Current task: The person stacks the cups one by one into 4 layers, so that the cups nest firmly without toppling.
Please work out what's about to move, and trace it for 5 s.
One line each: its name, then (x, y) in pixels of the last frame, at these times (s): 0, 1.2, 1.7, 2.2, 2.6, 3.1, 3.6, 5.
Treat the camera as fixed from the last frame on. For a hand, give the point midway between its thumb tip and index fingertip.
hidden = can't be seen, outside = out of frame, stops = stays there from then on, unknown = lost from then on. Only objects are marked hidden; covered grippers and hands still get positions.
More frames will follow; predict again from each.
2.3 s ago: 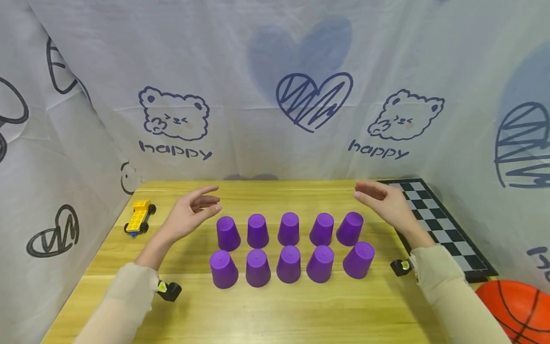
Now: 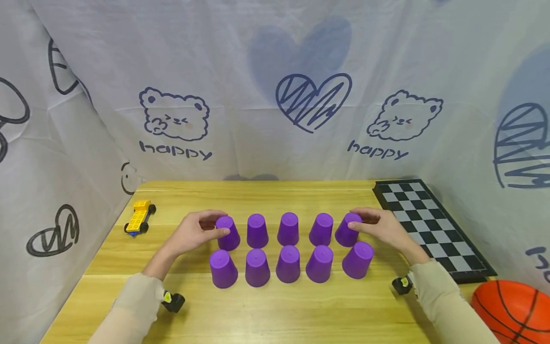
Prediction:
purple cup: (228, 233) (254, 174) (257, 180) (259, 188) stops
purple cup: (348, 229) (348, 229) (348, 229) (348, 229) (349, 229) (349, 228) (351, 219) (299, 177)
left hand: (229, 220) (255, 164) (258, 171) (260, 177) (260, 178) (260, 179) (260, 175) (255, 203)
right hand: (344, 215) (344, 214) (344, 216) (345, 216) (345, 216) (346, 214) (348, 204) (295, 168)

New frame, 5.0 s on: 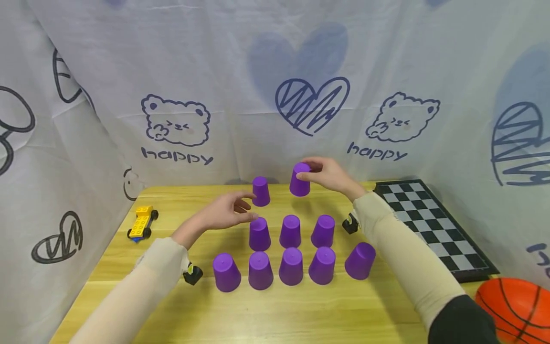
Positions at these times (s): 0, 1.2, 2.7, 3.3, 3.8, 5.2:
purple cup: (300, 180) (282, 186) (282, 192) stops
purple cup: (260, 234) (260, 234) (260, 236) (260, 235) (254, 222) (239, 195)
left hand: (256, 206) (260, 224) (259, 227) (260, 226) (254, 212) (239, 186)
right hand: (296, 170) (278, 176) (278, 180) (285, 173) (301, 185) (325, 213)

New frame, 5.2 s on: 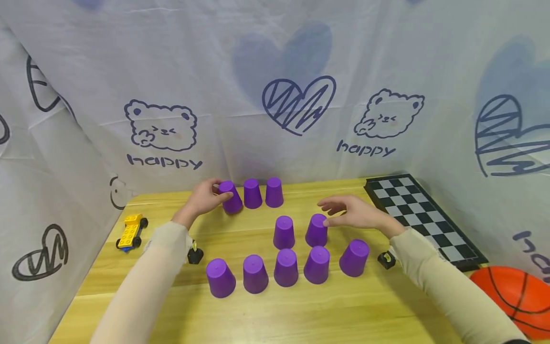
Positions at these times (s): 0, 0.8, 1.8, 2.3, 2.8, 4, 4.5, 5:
purple cup: (317, 230) (317, 229) (317, 229) (317, 223) (313, 207) (302, 186) (300, 188) (299, 190)
left hand: (230, 189) (232, 189) (231, 189) (231, 187) (227, 188) (226, 210) (218, 229) (216, 246)
right hand: (317, 212) (316, 218) (315, 220) (314, 212) (310, 197) (299, 177) (297, 179) (295, 181)

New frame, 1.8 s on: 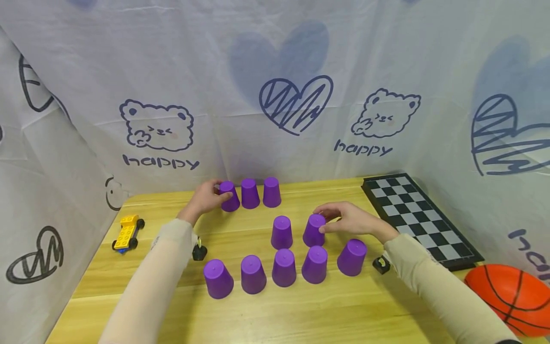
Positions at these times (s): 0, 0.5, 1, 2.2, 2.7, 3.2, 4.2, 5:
purple cup: (315, 229) (315, 223) (310, 207) (299, 186) (298, 188) (296, 190) stops
left hand: (229, 189) (228, 187) (224, 188) (224, 211) (216, 229) (213, 247) (217, 262) (217, 266)
right hand: (312, 219) (312, 212) (308, 197) (297, 177) (295, 179) stops

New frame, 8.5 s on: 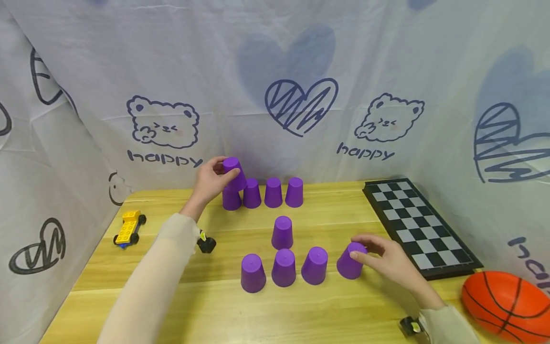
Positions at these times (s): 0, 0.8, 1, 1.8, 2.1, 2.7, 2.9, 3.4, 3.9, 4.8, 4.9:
purple cup: (352, 261) (352, 260) (352, 261) (352, 261) (351, 259) (344, 236) (341, 227) (329, 208) (316, 187) (294, 172) (290, 171)
left hand: (234, 166) (239, 163) (239, 163) (239, 163) (236, 163) (226, 170) (227, 175) (235, 189) (257, 204) (280, 217) (282, 217)
right hand: (345, 242) (348, 247) (348, 247) (347, 248) (347, 246) (341, 225) (338, 217) (326, 199) (312, 179) (289, 165) (286, 163)

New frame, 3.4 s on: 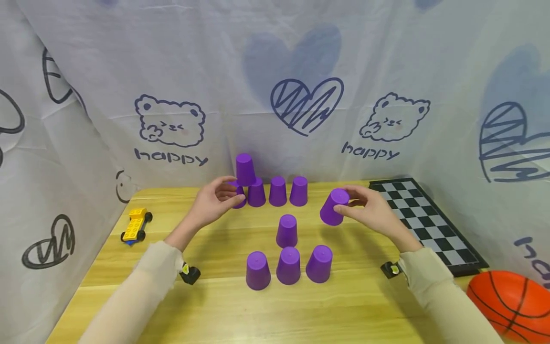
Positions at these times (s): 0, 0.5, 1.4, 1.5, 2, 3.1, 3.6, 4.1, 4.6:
purple cup: (334, 206) (322, 186) (299, 171) (296, 170) (291, 169) stops
purple cup: (287, 230) (287, 230) (287, 230) (287, 230) (288, 231) (288, 230) (278, 219) (261, 194) (256, 172)
left hand: (240, 188) (262, 202) (286, 216) (287, 216) (291, 220) (289, 224) (279, 210) (262, 188) (258, 166)
right hand: (331, 198) (318, 178) (295, 164) (292, 162) (287, 162) (286, 162) (292, 160) (303, 163) (308, 184)

